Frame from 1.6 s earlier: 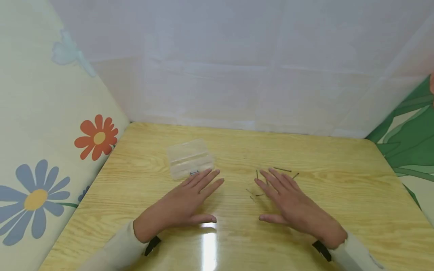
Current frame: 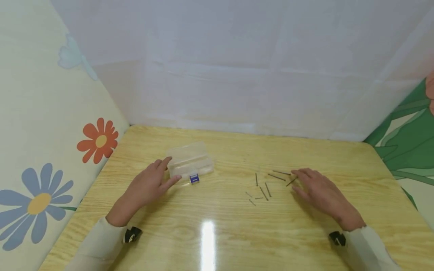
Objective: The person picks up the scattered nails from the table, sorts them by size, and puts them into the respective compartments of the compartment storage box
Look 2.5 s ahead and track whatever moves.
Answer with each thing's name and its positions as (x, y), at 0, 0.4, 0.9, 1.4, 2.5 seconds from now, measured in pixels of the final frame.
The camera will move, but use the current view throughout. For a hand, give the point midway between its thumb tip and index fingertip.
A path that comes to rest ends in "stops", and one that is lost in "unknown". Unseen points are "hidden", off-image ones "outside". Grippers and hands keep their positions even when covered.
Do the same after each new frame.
right hand: (286, 180) (290, 180) (291, 180) (290, 182) (296, 190)

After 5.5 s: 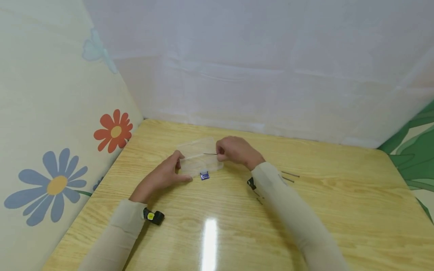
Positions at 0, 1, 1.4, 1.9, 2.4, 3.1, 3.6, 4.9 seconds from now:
long dark metal nail: (290, 174) (290, 174) (290, 174) (290, 174) (290, 174) (289, 173) (290, 172) (244, 164)
right hand: (213, 156) (229, 154) (251, 160) (279, 169) (287, 173) (289, 175) (290, 177) (245, 168)

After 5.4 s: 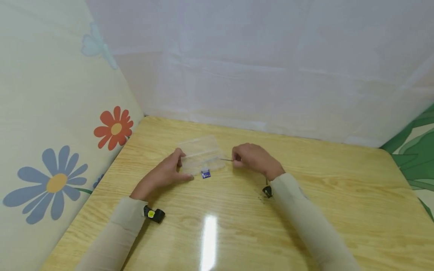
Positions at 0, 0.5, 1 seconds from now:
long dark metal nail: (227, 160) (217, 155) (211, 158)
right hand: (229, 162) (220, 157) (212, 153)

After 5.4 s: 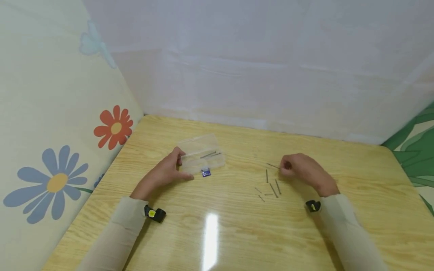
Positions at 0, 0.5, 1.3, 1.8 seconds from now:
long dark metal nail: (274, 166) (255, 158) (226, 153) (216, 154)
right hand: (275, 171) (256, 162) (228, 156) (218, 155)

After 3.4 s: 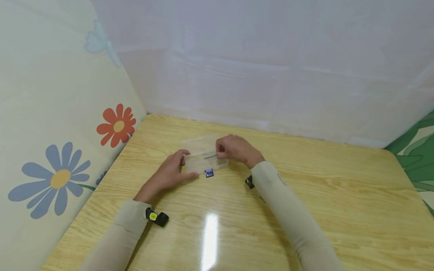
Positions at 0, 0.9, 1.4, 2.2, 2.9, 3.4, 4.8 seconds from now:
right hand: (212, 154) (241, 165) (260, 178) (271, 190) (275, 194) (277, 191) (279, 192)

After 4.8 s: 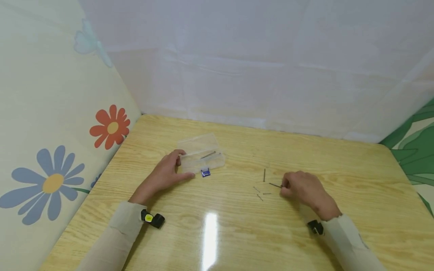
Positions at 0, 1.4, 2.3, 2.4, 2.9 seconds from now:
medium dark metal nail: (275, 185) (276, 186) (258, 176) (253, 175) (233, 166)
right hand: (276, 190) (278, 191) (258, 181) (254, 179) (233, 170)

